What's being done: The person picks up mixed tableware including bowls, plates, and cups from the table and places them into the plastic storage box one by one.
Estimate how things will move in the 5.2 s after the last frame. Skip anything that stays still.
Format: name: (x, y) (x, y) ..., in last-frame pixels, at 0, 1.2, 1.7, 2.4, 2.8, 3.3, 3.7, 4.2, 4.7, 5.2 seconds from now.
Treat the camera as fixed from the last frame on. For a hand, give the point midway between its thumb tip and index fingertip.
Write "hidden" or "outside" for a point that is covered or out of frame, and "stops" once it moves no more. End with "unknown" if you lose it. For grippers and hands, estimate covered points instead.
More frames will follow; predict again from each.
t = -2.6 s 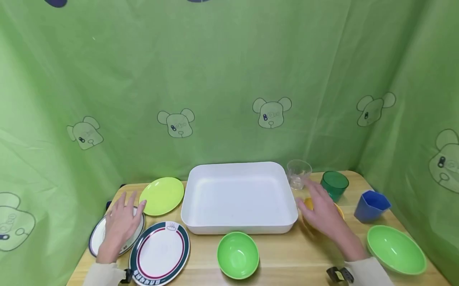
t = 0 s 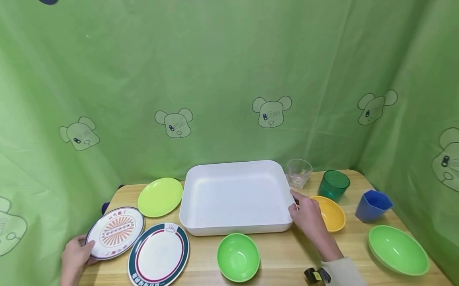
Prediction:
white plate with orange sunburst pattern: (115, 233) (111, 228) (117, 216) (123, 203) (123, 201) (135, 193) (140, 191) (155, 188) (162, 188) (171, 189)
left hand: (103, 238) (99, 238) (104, 226) (110, 213) (108, 210) (121, 202) (127, 200) (142, 195) (150, 192) (159, 191)

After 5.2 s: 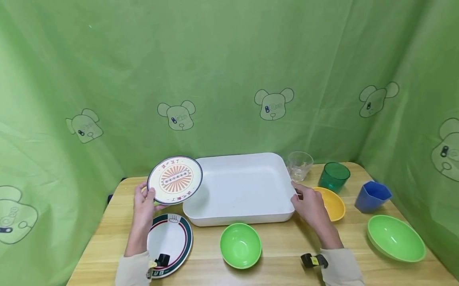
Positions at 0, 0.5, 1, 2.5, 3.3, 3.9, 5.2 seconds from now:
white plate with orange sunburst pattern: (175, 180) (188, 181) (200, 180) (216, 171) (227, 173) (235, 176) (243, 179)
left hand: (163, 183) (177, 185) (187, 182) (205, 173) (213, 173) (221, 174) (228, 175)
right hand: (304, 187) (303, 187) (303, 187) (304, 187) (304, 184) (284, 173) (279, 172)

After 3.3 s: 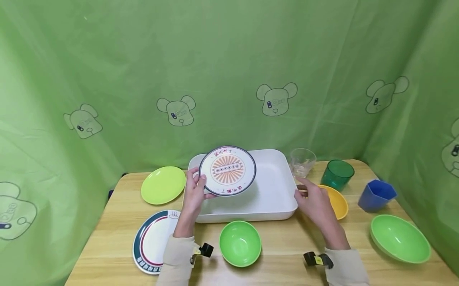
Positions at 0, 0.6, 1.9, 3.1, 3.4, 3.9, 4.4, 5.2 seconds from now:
white plate with orange sunburst pattern: (227, 171) (236, 174) (244, 177) (253, 170) (254, 170) (257, 173) (256, 175) (256, 178)
left hand: (213, 171) (221, 172) (229, 173) (216, 173) (209, 174) (196, 173) (182, 175) (165, 181)
right hand: (306, 183) (286, 171) (280, 169) (289, 165) (289, 165) (291, 167) (289, 169) (289, 170)

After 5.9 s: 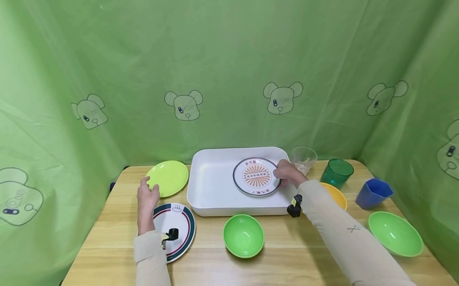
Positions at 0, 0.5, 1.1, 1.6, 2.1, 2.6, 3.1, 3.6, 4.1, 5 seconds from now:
left hand: (164, 181) (159, 183) (161, 187) (165, 189) (167, 190) (164, 190) (164, 190) (162, 191) (160, 193) (157, 192)
right hand: (288, 174) (288, 172) (285, 168) (285, 163) (288, 159) (293, 162) (304, 163) (304, 169) (303, 172) (305, 174)

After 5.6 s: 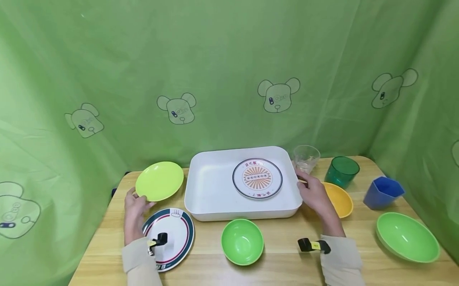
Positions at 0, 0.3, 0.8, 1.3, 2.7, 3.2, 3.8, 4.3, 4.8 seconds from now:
lime green flat plate: (160, 181) (159, 176) (162, 173) (172, 170) (200, 167) (210, 166) (222, 168) (228, 169) (235, 171)
left hand: (154, 194) (152, 189) (154, 185) (164, 181) (189, 174) (199, 173) (210, 173) (216, 173) (223, 175)

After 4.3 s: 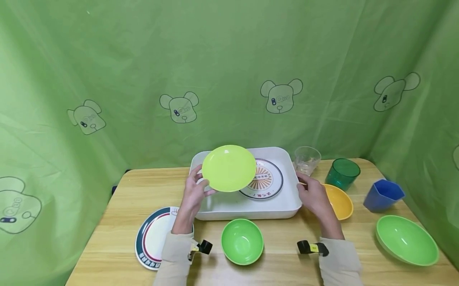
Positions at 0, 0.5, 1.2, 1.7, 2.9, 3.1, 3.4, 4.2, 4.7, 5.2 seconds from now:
lime green flat plate: (229, 168) (236, 171) (241, 172) (247, 176) (250, 179) (250, 179) (252, 178) (255, 177) (259, 176) (259, 176)
left hand: (217, 173) (224, 175) (229, 175) (232, 175) (236, 176) (236, 176) (237, 175) (225, 173) (216, 174) (198, 175)
right hand: (307, 177) (307, 177) (307, 170) (289, 170) (286, 178) (286, 177) (288, 175) (293, 174) stops

